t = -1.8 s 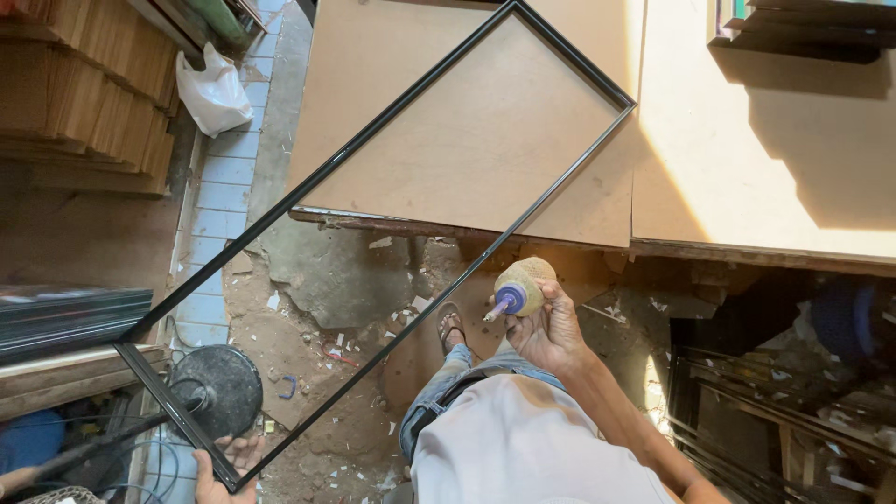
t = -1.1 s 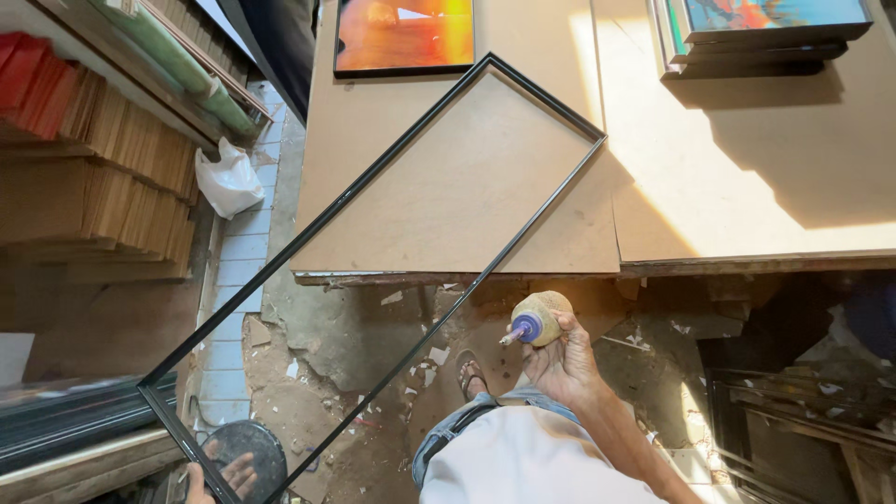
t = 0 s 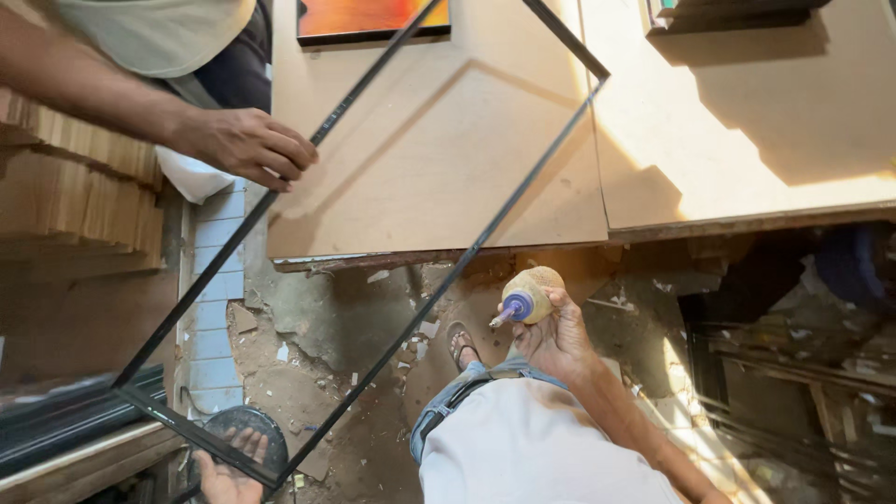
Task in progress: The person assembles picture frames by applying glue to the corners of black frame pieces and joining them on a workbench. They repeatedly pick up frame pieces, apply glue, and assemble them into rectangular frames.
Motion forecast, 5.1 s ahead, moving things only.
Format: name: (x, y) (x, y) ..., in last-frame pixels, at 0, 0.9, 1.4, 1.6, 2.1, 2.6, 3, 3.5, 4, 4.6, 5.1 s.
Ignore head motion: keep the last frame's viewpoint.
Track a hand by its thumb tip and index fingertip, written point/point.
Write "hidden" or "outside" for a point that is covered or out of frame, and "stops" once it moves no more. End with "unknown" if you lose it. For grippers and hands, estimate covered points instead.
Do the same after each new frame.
glue bottle with purple nozzle: (532, 294) (721, 431) outside outside outside outside outside (838, 378) (738, 237) (565, 160) (413, 192)
black rectangular picture frame: hidden hidden outside outside outside outside (867, 368) (626, 227) (571, 172) (535, 175) (496, 194)
left hand: (182, 440)/(230, 417) (605, 319)/(600, 317) outside outside outside (893, 432)/(885, 409) (746, 307)/(737, 290) (367, 278)/(371, 302) (357, 296)/(350, 283) (348, 284)/(321, 276) (390, 283)/(346, 273)
right hand: (548, 290)/(517, 289) (741, 452)/(700, 420) outside outside outside outside outside (880, 406)/(815, 358) (765, 243)/(712, 230) (560, 178)/(545, 153) (418, 213)/(410, 200)

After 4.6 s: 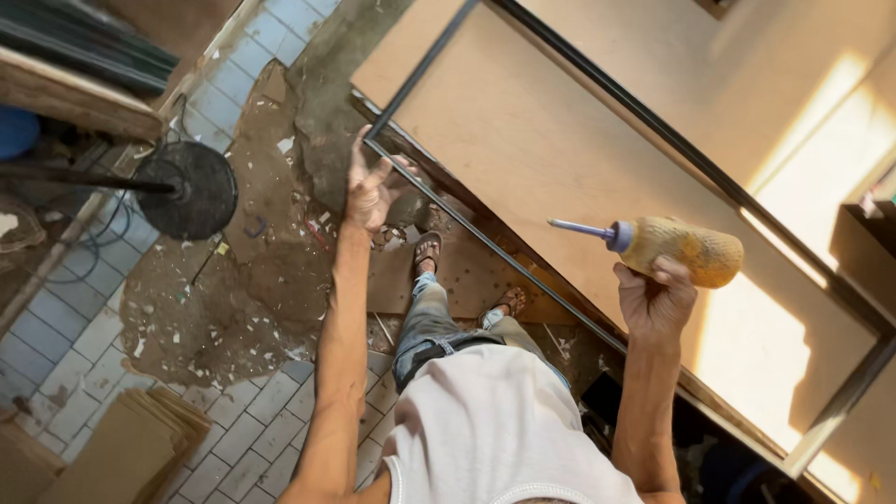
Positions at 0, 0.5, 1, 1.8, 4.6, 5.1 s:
glue bottle with purple nozzle: (675, 251) (518, 138) (492, 150) (515, 133) hidden outside
black rectangular picture frame: (630, 224) (586, 215) (571, 206) (562, 218) (558, 240) (550, 238)
left hand: (387, 160)/(370, 128) (423, 194)/(394, 148) (429, 203)/(398, 158) (420, 220)/(393, 174) (386, 204)/(391, 196) (390, 206)/(394, 200)
right hand: (655, 261)/(665, 226) (504, 161)/(508, 142) (481, 173)/(483, 152) (496, 146)/(511, 112) unknown

